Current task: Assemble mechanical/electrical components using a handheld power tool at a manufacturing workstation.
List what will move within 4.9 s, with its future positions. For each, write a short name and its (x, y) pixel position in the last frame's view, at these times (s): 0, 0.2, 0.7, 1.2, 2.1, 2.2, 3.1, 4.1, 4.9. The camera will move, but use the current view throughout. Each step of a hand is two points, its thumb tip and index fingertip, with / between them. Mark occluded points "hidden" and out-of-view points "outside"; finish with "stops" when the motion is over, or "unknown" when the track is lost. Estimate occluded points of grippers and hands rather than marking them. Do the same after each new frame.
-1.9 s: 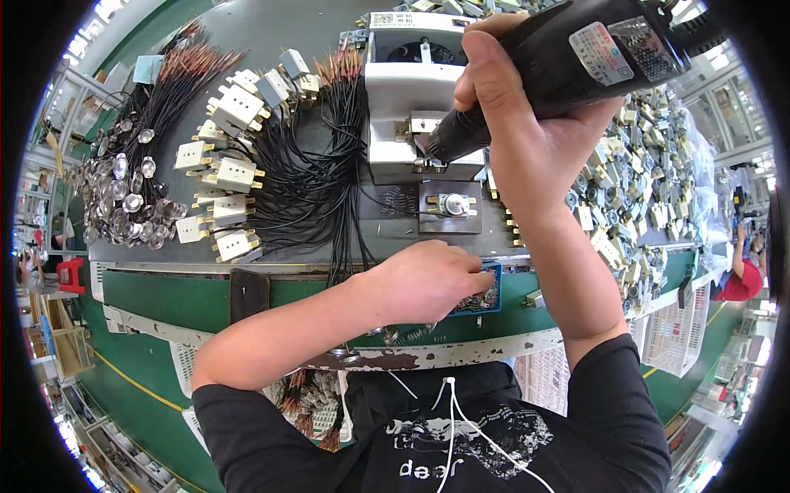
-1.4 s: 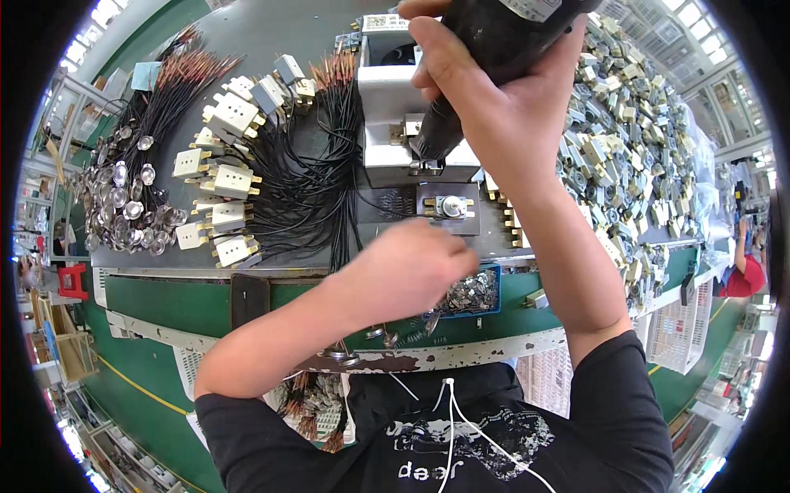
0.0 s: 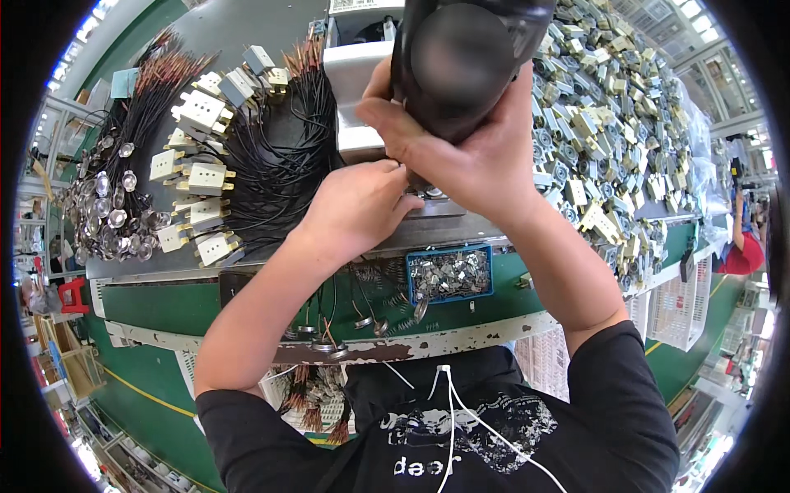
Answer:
black electric screwdriver: (463, 64) (467, 76) (596, 83) (559, 41) (527, 56) stops
white and gray thermostat housing: (430, 192) (430, 192) (443, 187) (438, 206) (186, 182) (187, 154) (194, 152) stops
white and gray thermostat housing: hidden hidden hidden hidden hidden (596, 134) (464, 189) (434, 189) (436, 187)
left hand: (414, 202)/(395, 186) (417, 201)/(396, 187) (432, 211)/(433, 179) (412, 219)/(433, 192) (198, 177)/(173, 151) (194, 160)/(176, 141) (372, 210)/(371, 201) (364, 205)/(369, 188) (324, 187)/(317, 174)
right hand: (371, 110)/(388, 80) (374, 118)/(384, 101) (512, 65)/(512, 33) (596, 102)/(642, 17) (573, 113)/(580, 85) (589, 147)/(598, 105) (471, 208)/(463, 170) (441, 202)/(435, 180) (368, 289)/(382, 282)

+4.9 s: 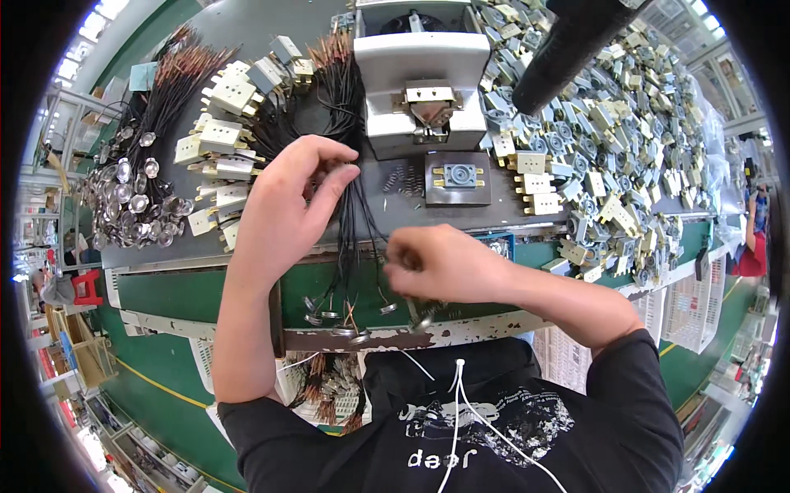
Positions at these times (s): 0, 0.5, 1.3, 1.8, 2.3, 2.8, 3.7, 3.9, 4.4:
black capillary wire with metal disc: (401, 286) (476, 215) (508, 227) (485, 202) (489, 179) (469, 206) (470, 207) (477, 204) (464, 175)
left hand: (350, 172)/(343, 160) (442, 179)/(443, 165) (459, 205)/(460, 187) (419, 212)/(427, 200) (421, 208)/(425, 193) (413, 210)/(420, 197) (442, 215)/(434, 197) (449, 224)/(430, 208) (441, 202)/(461, 164)
right hand: (391, 275)/(405, 268) (490, 231)/(488, 214) (503, 253)/(501, 215) (490, 203)/(459, 188) (499, 185)/(488, 155) (496, 200)/(479, 170) (477, 219)/(456, 196) (480, 223)/(458, 194) (500, 200)/(489, 147)

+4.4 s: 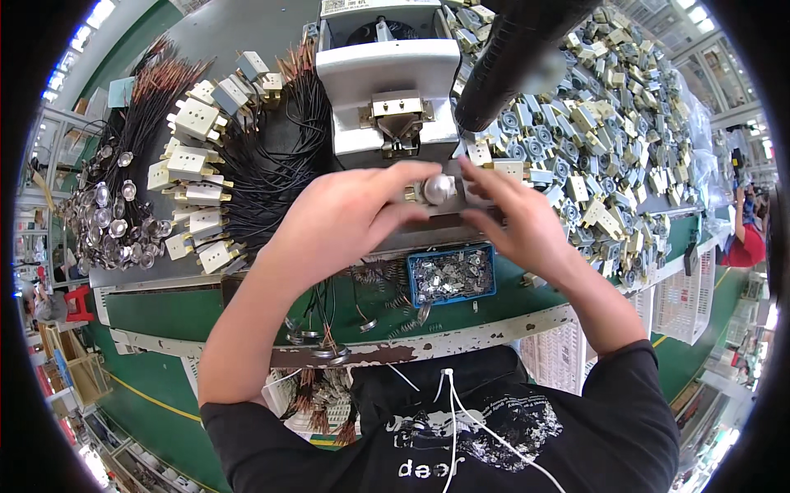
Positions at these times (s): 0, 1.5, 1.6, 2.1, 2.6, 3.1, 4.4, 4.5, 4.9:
black electric screwdriver: (518, 52) (528, 20) (522, 13) (508, 15) (583, 90) (570, 89) (537, 85) (540, 78) (632, 131)
black capillary wire with metal disc: (438, 189) (413, 190) (415, 188) (412, 194) (417, 189) (416, 191) (425, 190) (428, 190) (418, 192)
left hand: (416, 218)/(436, 177) (424, 202)/(417, 178) (424, 200)/(418, 175) (422, 206)/(422, 177) (421, 202)/(418, 177) (420, 201)/(416, 178) (418, 203)/(419, 178) (416, 203)/(418, 177) (436, 279)/(436, 275)
right hand: (478, 211)/(465, 157) outside outside (382, 3)/outside (523, 63)/outside (474, 85)/(614, 13) (436, 101)/(461, 32) (451, 91)/(455, 57) (678, 87)/(593, 28)

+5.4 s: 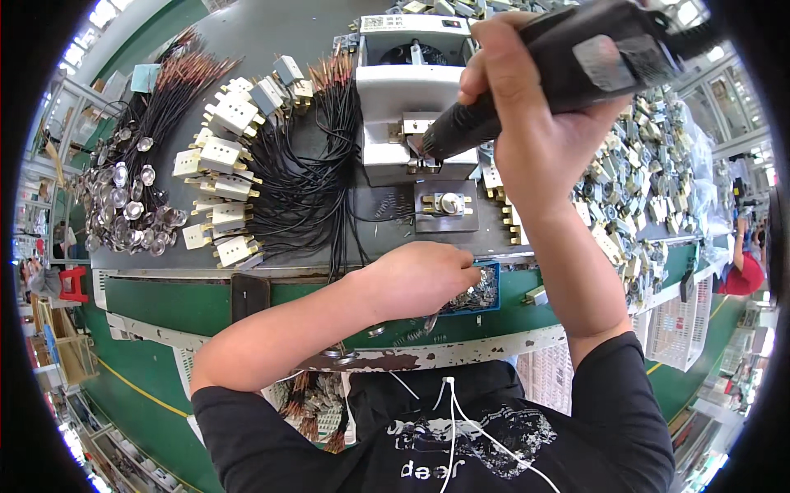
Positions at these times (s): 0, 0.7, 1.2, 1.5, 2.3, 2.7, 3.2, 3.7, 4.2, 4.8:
black electric screwdriver: (562, 71) (561, 86) (553, 99) (512, 91) (490, 101) (478, 113) (604, 92) (564, 68) stops
white and gray thermostat housing: (447, 203) (447, 203) (447, 203) (447, 203) (447, 203) (446, 212) (446, 221) (372, 195) (365, 203) (368, 201)
black capillary wire with metal disc: (451, 202) (451, 202) hidden hidden hidden hidden (463, 216) (367, 189) (334, 202) (362, 182)
left hand: (443, 289)/(453, 280) (421, 220)/(416, 211) (420, 222)/(420, 213) (417, 222)/(420, 214) (424, 220)/(415, 198) (428, 215)/(420, 198) (429, 238)/(444, 215) (362, 224)/(351, 172) (355, 230)/(341, 177) (351, 224)/(344, 172)
right hand: (467, 52)/outside (472, 53)/(455, 41) (452, 122)/(486, 57) (428, 104)/(449, 85) (408, 129)/(424, 105) (398, 142)/(405, 117) (576, 58)/(599, 45) (523, 199)/(522, 176) (518, 200)/(513, 175) (517, 201)/(512, 180)

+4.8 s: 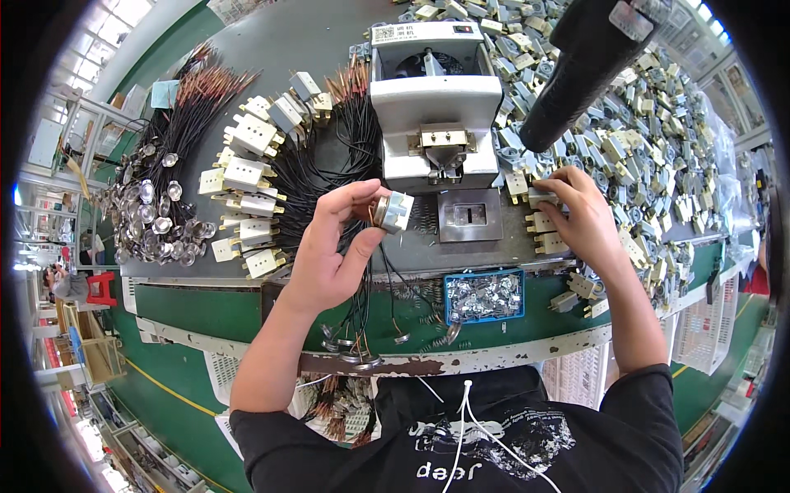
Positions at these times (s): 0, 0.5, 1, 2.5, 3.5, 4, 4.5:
black electric screwdriver: (586, 64) (537, 86) (603, 124) (577, 121) (577, 126) (587, 140) (626, 122)
white and gray thermostat housing: (395, 211) (474, 210) (479, 211) (477, 212) (477, 212) (483, 236) (332, 180)
black capillary wire with metal disc: (380, 210) (469, 210) (474, 211) hidden hidden hidden (315, 181)
left hand: (379, 232)/(371, 182) (457, 228)/(468, 201) (462, 227)/(472, 199) (466, 224)/(476, 200) (465, 225)/(475, 200) (471, 252)/(487, 232) (331, 204)/(292, 138)
right hand: (546, 206)/(541, 184) (499, 90)/outside (579, 92)/(601, 71) (487, 144)/(490, 134) (484, 142)/(533, 41) (514, 157)/(556, 46) (574, 115)/(614, 42)

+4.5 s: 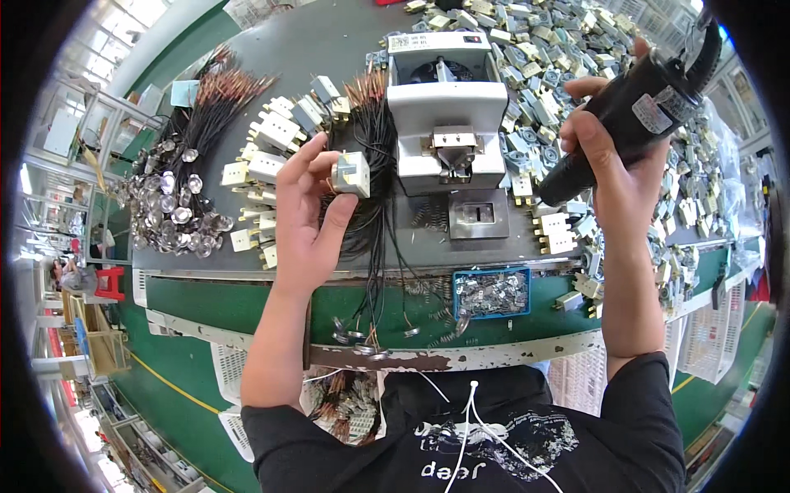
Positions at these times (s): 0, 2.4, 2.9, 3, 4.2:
black electric screwdriver: (623, 123) (568, 99) (568, 99) (568, 99) (628, 136)
white and gray thermostat housing: (353, 174) (344, 98) stops
white and gray thermostat housing: hidden (559, 240) (489, 214) (490, 214) hidden
left hand: (351, 197)/(317, 135) (416, 217)/(425, 203) (415, 226)/(410, 213) (416, 227)/(410, 214) (568, 260)/(534, 206)
right hand: (572, 116)/(610, 49) (581, 235)/(560, 202) (501, 226)/(491, 199) (503, 224)/(495, 198) (690, 89)/(632, 3)

